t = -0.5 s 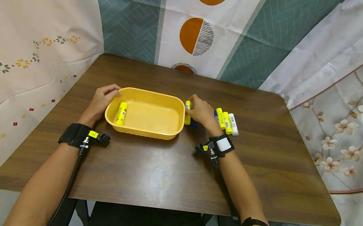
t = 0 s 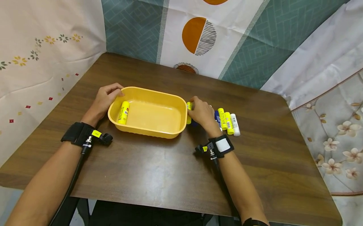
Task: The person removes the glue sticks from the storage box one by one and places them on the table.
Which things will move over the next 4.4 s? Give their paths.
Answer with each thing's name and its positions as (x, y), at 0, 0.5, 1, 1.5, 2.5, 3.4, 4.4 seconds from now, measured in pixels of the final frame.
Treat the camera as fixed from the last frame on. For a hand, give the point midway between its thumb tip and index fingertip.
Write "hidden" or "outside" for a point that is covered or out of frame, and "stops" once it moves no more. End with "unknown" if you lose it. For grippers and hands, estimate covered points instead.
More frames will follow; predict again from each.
yellow glue stick: (124, 112) (124, 112) (124, 112) (124, 112) (187, 90) (188, 110) (192, 112)
right hand: (186, 104) (182, 93) (142, 106) (122, 107) (185, 81) (185, 103) (187, 103)

